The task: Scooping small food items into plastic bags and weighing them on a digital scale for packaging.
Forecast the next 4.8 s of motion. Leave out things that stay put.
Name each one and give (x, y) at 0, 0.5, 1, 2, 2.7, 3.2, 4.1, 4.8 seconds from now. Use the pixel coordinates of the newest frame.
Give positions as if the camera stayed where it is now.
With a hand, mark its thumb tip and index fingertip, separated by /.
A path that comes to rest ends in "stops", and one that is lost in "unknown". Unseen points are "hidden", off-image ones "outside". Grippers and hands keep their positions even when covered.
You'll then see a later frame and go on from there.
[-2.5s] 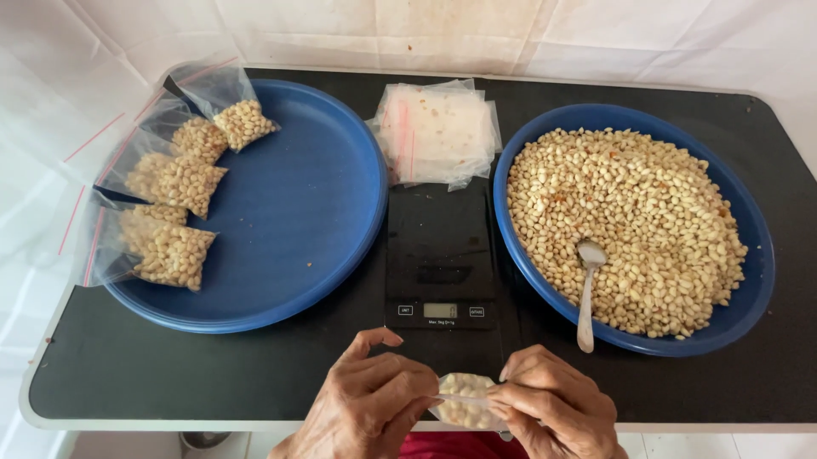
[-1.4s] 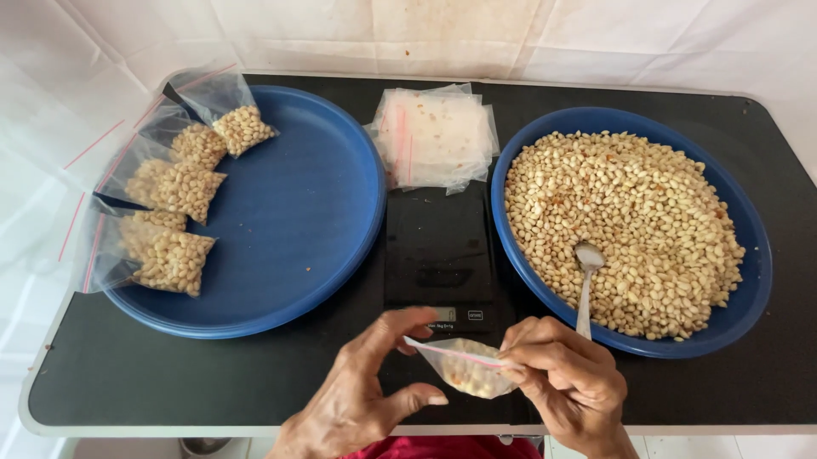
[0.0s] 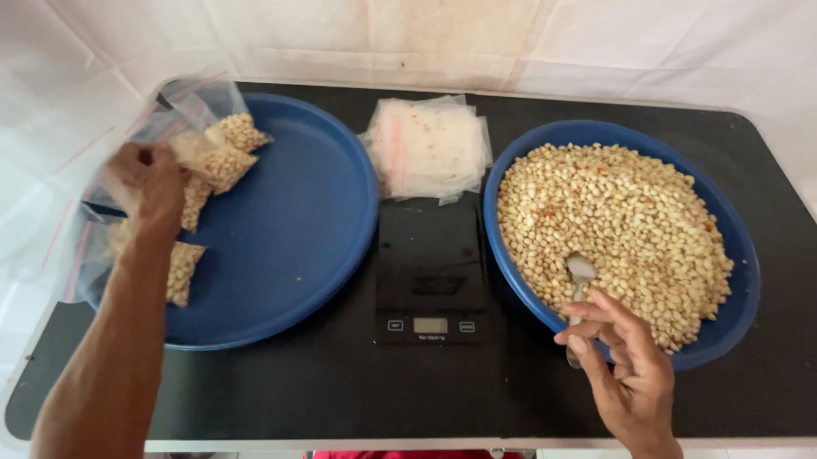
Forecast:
clear zip bag with red seal: (428, 148) (428, 148) (428, 148) (434, 141) (403, 78) (498, 313) (463, 285) (499, 246)
left hand: (162, 146)/(170, 157) (189, 158)/(210, 165) (156, 157)/(178, 172) (426, 167)/(418, 145) (417, 110)/(400, 135) (493, 325)/(464, 324) (499, 263)/(483, 272) (515, 287)/(491, 280)
right hand: (580, 339)/(596, 288) (593, 330)/(604, 294) (611, 327)/(621, 302) (606, 331)/(614, 314) (614, 329)/(622, 313) (501, 329)/(512, 279) (572, 294)/(598, 267) (545, 289)/(553, 274)

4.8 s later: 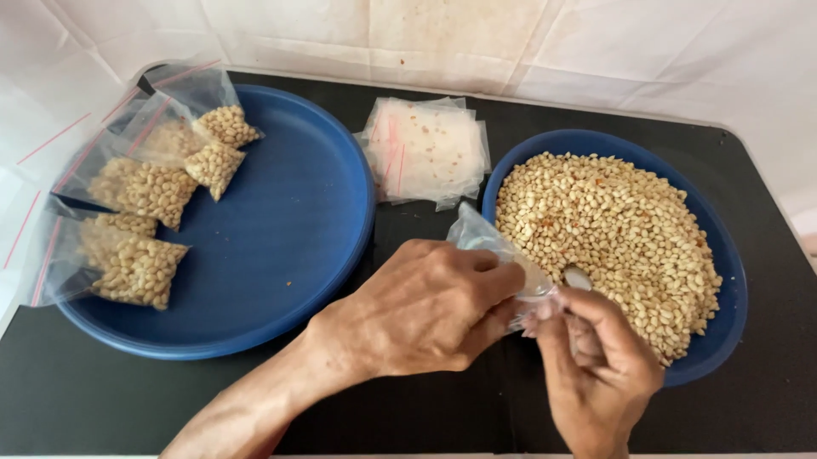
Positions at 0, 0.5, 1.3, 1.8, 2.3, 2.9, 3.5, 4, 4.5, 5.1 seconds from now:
clear zip bag with red seal: (503, 265) (515, 327) (516, 330) (510, 292) (514, 304) (532, 276) (518, 265) (513, 264) (477, 221) (489, 197)
metal spoon: (578, 283) (578, 283) (578, 283) (578, 283) (578, 283) (578, 283) (578, 283) (578, 283) (578, 283) (593, 297)
left hand: (519, 310)/(493, 301) (520, 385)/(477, 396) (497, 365)/(475, 345) (471, 289)/(456, 291) (504, 375)/(529, 231) (543, 334)/(546, 236) (528, 312)/(537, 235) (526, 294)/(529, 246) (490, 240)/(491, 186) (511, 199)/(514, 166)
right hand: (545, 310)/(554, 295) (394, 296)/(416, 246) (558, 360)/(550, 336) (557, 327)/(551, 303) (578, 298)/(575, 278) (579, 287)/(600, 240) (531, 309)/(528, 287) (533, 304)/(520, 282) (585, 367)/(578, 311) (596, 343)/(597, 324)

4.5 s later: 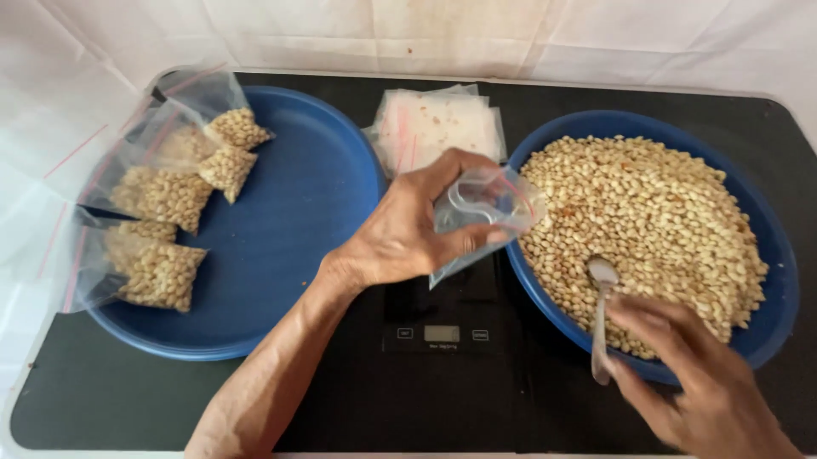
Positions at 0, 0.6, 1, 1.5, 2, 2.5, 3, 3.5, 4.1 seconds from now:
clear zip bag with red seal: (483, 219) (498, 191) (495, 190) (513, 193) (583, 193) (606, 204) (599, 207) (590, 181) (588, 183)
metal spoon: (600, 312) (613, 297) (689, 248) (656, 239) (691, 221) (739, 163) (710, 177) (725, 274) (668, 242)
left hand: (500, 237)/(500, 179) (523, 192)/(526, 156) (514, 193)/(510, 151) (531, 199)/(523, 150) (598, 212)/(586, 149) (618, 232)/(610, 162) (609, 227)/(603, 164) (605, 203)/(590, 143) (602, 205)/(589, 143)
right hand: (611, 366)/(602, 306) (624, 339)/(624, 319) (733, 248)/(711, 251) (670, 228)/(661, 228) (724, 206)/(715, 216) outside/(797, 156) (760, 194)/(732, 185) (764, 237)/(746, 252) (709, 228)/(698, 228)

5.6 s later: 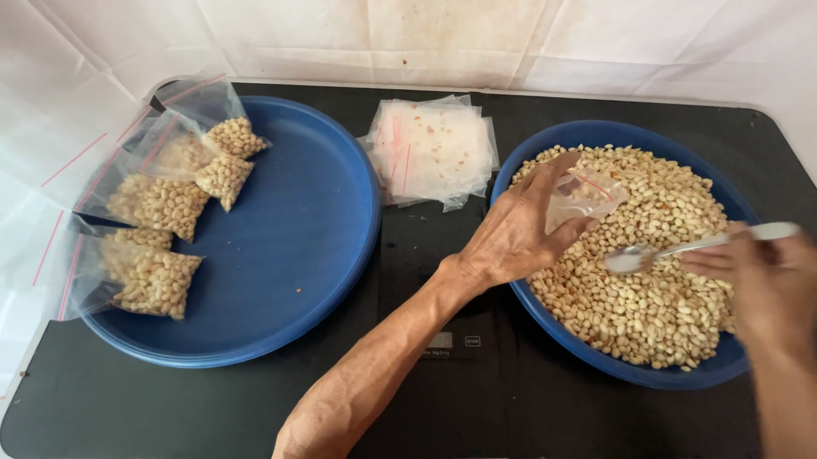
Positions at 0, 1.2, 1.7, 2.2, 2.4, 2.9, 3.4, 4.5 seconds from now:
metal spoon: (692, 246) (725, 159) (652, 180) (708, 225) (653, 227) (676, 212) (715, 155) (627, 237)
right hand: (734, 223)/(717, 238) (812, 143)/(782, 147) (691, 159)/(700, 163) (753, 190)/(732, 205) (676, 214)/(669, 216) (705, 204)/(697, 205) (792, 121)/(764, 145) (652, 225)/(643, 225)

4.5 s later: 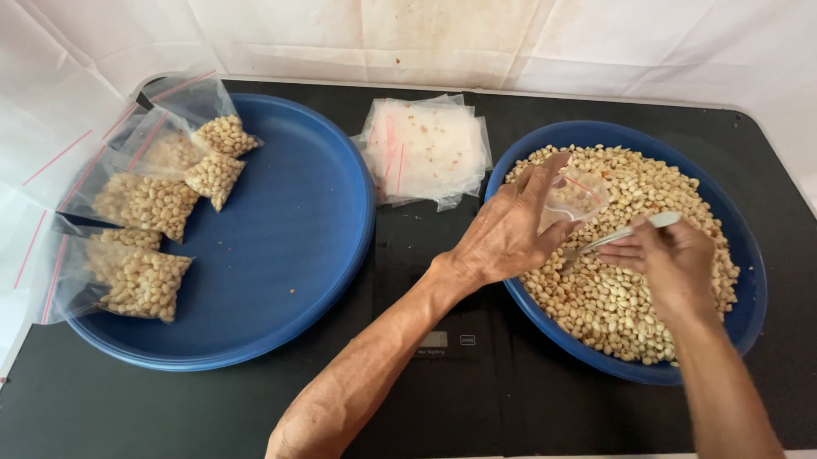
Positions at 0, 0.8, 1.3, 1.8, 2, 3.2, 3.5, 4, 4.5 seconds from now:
clear zip bag with red seal: (572, 199) (574, 208) (575, 206) (571, 201) (570, 201) (564, 211) (587, 176) (578, 157) (535, 177)
metal spoon: (615, 236) (700, 170) (707, 171) (626, 278) (584, 295) (553, 313) stops
left hand: (567, 225)/(568, 154) (577, 234)/(577, 159) (576, 234)/(575, 158) (572, 227)/(570, 154) (568, 227)/(570, 154) (577, 236)/(567, 143) (583, 253)/(550, 145) (566, 220)/(551, 169) (476, 186)/(480, 160)
right hand: (639, 224)/(630, 224) (814, 144)/(759, 157) (775, 177)/(731, 227) (636, 292)/(637, 271) (585, 302)/(586, 288) (582, 214)/(575, 199) (625, 168)/(626, 142) (615, 156)/(615, 124) (581, 159)/(571, 143)

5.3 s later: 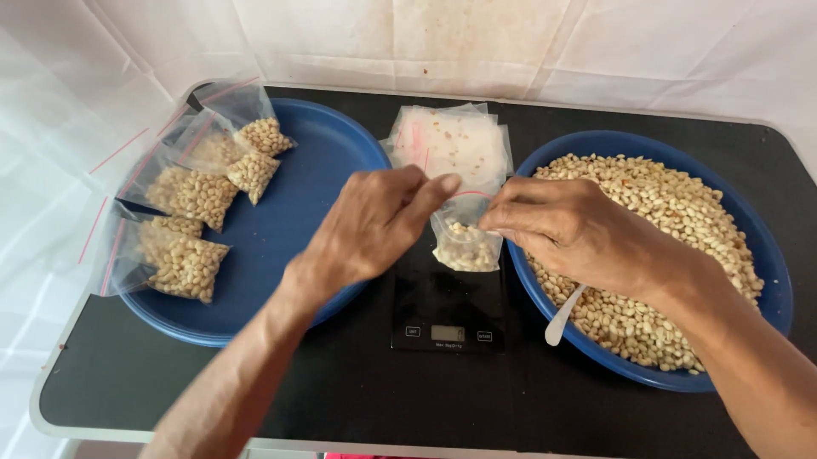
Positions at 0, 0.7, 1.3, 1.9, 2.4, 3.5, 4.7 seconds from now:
clear zip bag with red seal: (466, 236) (457, 242) (456, 247) (454, 254) stops
metal spoon: (572, 302) (572, 302) (572, 302) (572, 302) (572, 302) (572, 302) (665, 264)
left hand: (456, 185)/(394, 221) (431, 211)/(436, 182) (441, 212)/(420, 223) (463, 223)/(415, 231) (456, 223)/(425, 218) (396, 218)/(379, 220) (409, 269)/(408, 256)
right hand: (502, 238)/(481, 227) (497, 234)/(469, 224) (505, 232)/(476, 229) (491, 261)/(462, 232) (492, 274)/(466, 241) (543, 277)/(540, 243) (706, 239)/(683, 252)

